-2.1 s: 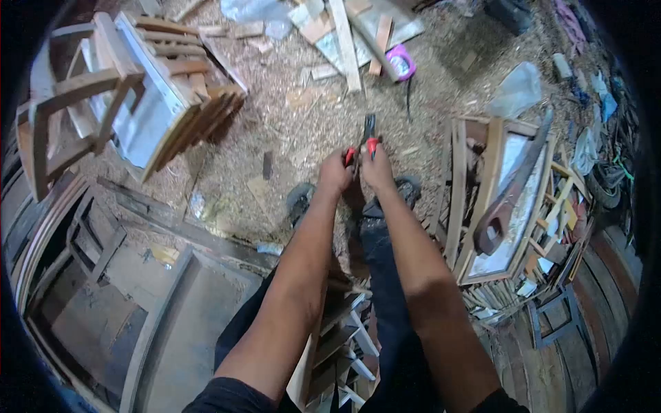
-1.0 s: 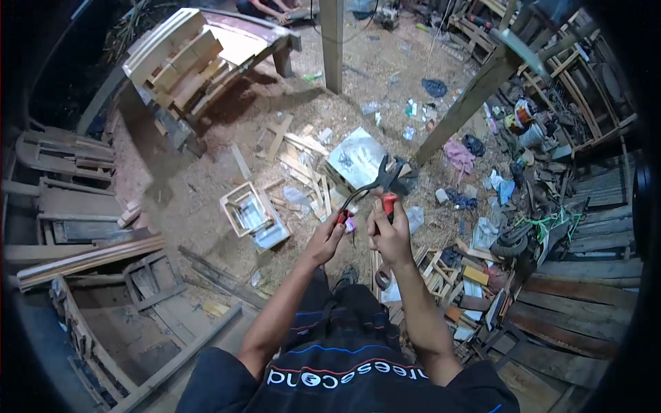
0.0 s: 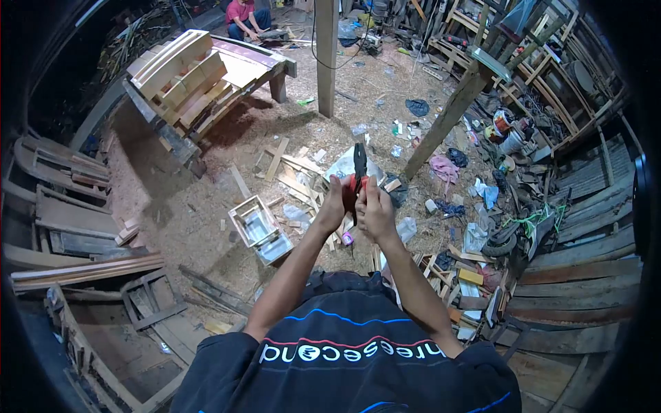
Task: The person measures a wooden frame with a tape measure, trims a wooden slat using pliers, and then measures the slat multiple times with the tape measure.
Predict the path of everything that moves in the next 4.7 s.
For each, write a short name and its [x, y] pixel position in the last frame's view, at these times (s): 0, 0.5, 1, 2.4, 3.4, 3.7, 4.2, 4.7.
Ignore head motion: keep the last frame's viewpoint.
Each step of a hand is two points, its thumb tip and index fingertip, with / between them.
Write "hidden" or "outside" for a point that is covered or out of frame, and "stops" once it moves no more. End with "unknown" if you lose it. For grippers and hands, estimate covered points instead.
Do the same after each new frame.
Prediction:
red-handled pliers: [357, 180] [385, 160] [389, 162] [358, 162] [365, 176] [367, 180] [365, 175] [347, 209]
left hand: [329, 175]/[364, 181] [332, 183]/[361, 202] [328, 174]/[366, 192] [336, 150]/[370, 164] [364, 198]/[344, 186] [363, 221]/[339, 199] [357, 166]/[365, 169] [325, 158]/[380, 192]
right hand: [374, 177]/[363, 201] [399, 160]/[384, 164] [400, 161]/[388, 162] [367, 161]/[357, 184] [366, 161]/[365, 182] [367, 167]/[367, 190] [366, 156]/[359, 178] [349, 203]/[351, 210]

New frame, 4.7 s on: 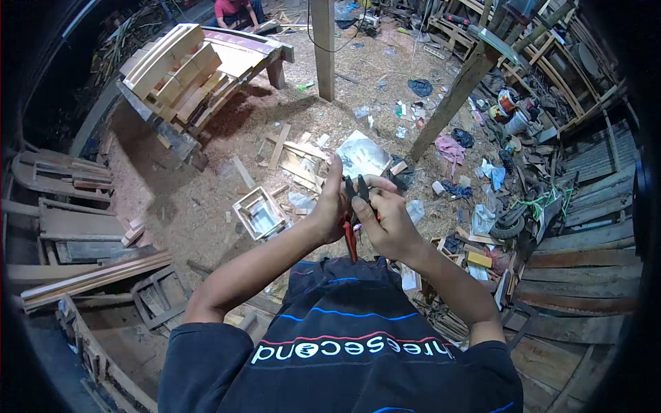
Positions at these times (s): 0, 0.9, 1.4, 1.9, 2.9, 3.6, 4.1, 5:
red-handled pliers: [355, 209] [355, 206] [355, 202] [365, 222] [382, 197] [361, 196] [372, 173] [382, 169]
left hand: [330, 154]/[390, 187] [331, 156]/[368, 193] [336, 157]/[376, 191] [339, 175]/[373, 207] [356, 191]/[367, 223] [325, 173]/[361, 202] [289, 175]/[326, 196] [343, 180]/[351, 190]
right hand: [358, 203]/[360, 209] [360, 199]/[360, 196] [361, 185]/[361, 185] [365, 181]/[354, 200] [393, 147]/[384, 175] [370, 159]/[354, 176] [368, 157]/[358, 167] [381, 157]/[373, 169]

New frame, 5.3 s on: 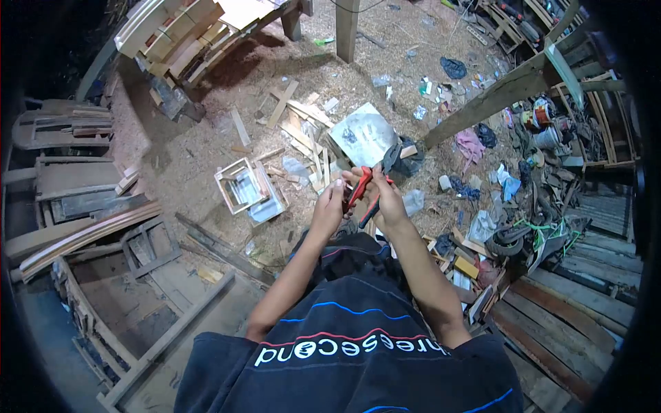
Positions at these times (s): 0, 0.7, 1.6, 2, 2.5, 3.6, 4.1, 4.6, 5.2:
red-handled pliers: [374, 177] [356, 193] [343, 191] [344, 189] [346, 175] [349, 163] [348, 165] [349, 160] [347, 160]
left hand: [339, 180]/[350, 191] [318, 198]/[320, 209] [330, 179]/[321, 180] [330, 188]/[326, 186] [334, 185]/[326, 177] [336, 195]/[329, 182] [321, 188]/[316, 178] [330, 186]/[325, 180] [331, 187]/[327, 181]
right hand: [379, 166]/[356, 170] [353, 191]/[349, 195] [339, 192]/[339, 194] [341, 189]/[342, 191] [344, 178]/[348, 169] [353, 166]/[353, 157] [344, 164]/[342, 165] [349, 167]/[356, 152] [354, 165]/[351, 150]

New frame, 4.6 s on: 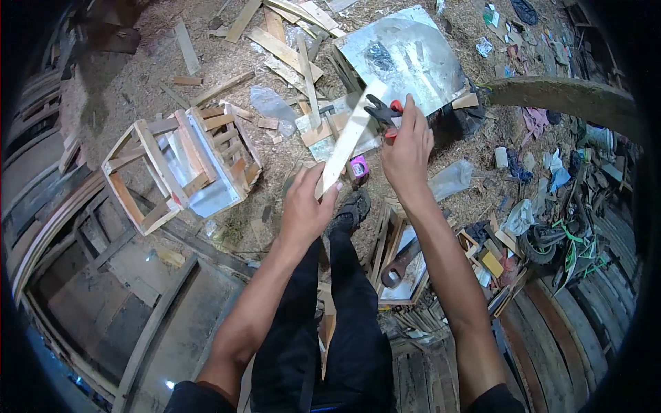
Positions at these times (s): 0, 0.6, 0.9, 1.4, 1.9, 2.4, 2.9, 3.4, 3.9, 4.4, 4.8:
red-handled pliers: [389, 118] [382, 115] [382, 126] [395, 139] [360, 142] [355, 144] [372, 152] [364, 154] [386, 162] [368, 188] [348, 183]
long pale wooden slat: [334, 170] [334, 175] [330, 174] [293, 173] [326, 184] [324, 187] [323, 166] [307, 169] [317, 172] [322, 176] [322, 187]
left hand: [336, 184]/[324, 166] [340, 192]/[328, 174] [344, 188]/[329, 175] [304, 181]/[304, 180] [307, 152]/[349, 170] [307, 157]/[349, 177] [357, 171]/[344, 172] [337, 182]/[324, 179] [342, 189]/[331, 182] [308, 156]/[337, 165] [298, 153]/[341, 167]
right hand: [388, 135]/[409, 100] [397, 130]/[398, 94] [377, 134]/[378, 123] [383, 142]/[375, 121] [361, 159]/[376, 116] [367, 160]/[368, 114] [361, 158]/[367, 130] [367, 174]/[363, 147] [371, 163]/[370, 157] [357, 186]/[354, 184] [352, 195]/[359, 158]

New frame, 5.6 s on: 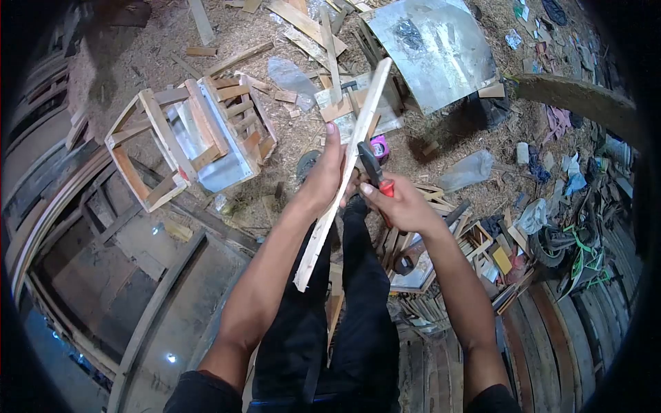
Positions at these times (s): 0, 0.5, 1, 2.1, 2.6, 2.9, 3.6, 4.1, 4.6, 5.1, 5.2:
red-handled pliers: [378, 179] [400, 171] [387, 156] [400, 98] [376, 130] [359, 137] [345, 136] [347, 136] [344, 161] [346, 141] [339, 142]
long pale wooden slat: [347, 170] [333, 156] [333, 127] [342, 111] [328, 113] [335, 125] [325, 132] [328, 129] [301, 113] [310, 113] [317, 118]
left hand: [328, 123]/[370, 152] [325, 123]/[357, 130] [325, 114]/[347, 117] [322, 66]/[346, 97] [310, 80]/[344, 93] [315, 89]/[344, 108] [306, 84]/[332, 105] [318, 85]/[338, 105] [283, 83]/[310, 93] [286, 73]/[314, 80] [293, 78]/[321, 84]
right hand: [366, 191]/[363, 190] [394, 168]/[380, 158] [379, 153]/[372, 150] [383, 101]/[385, 102] [382, 138]/[382, 123] [373, 138]/[377, 128] [354, 144]/[352, 129] [346, 148]/[346, 135] [333, 173]/[329, 162] [339, 147]/[343, 127] [343, 147]/[343, 129]

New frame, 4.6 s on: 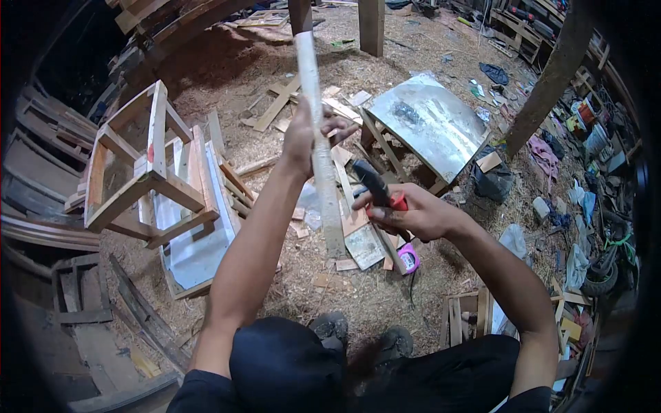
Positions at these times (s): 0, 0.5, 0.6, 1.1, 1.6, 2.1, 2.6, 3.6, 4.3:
red-handled pliers: [384, 195] [380, 177] [372, 176] [366, 178] [376, 175] [368, 189] [371, 196] [380, 190] [368, 174]
long pale wooden slat: [320, 147] [329, 157] [338, 159] [335, 159] [312, 163] [308, 162] [318, 126] [301, 144] [336, 159]
left hand: [302, 97]/[330, 114] [305, 96]/[333, 106] [312, 94]/[342, 105] [309, 93]/[340, 105] [298, 86]/[330, 100] [291, 88]/[322, 97] [333, 75]/[331, 96] [302, 61]/[320, 86] [341, 82]/[349, 105]
right hand: [373, 214]/[362, 212] [372, 186]/[373, 157] [377, 188]/[375, 149] [392, 190]/[378, 150] [369, 187]/[369, 175] [368, 207]/[366, 193] [388, 210]/[382, 189] [369, 207]/[378, 202] [391, 178]/[391, 136]

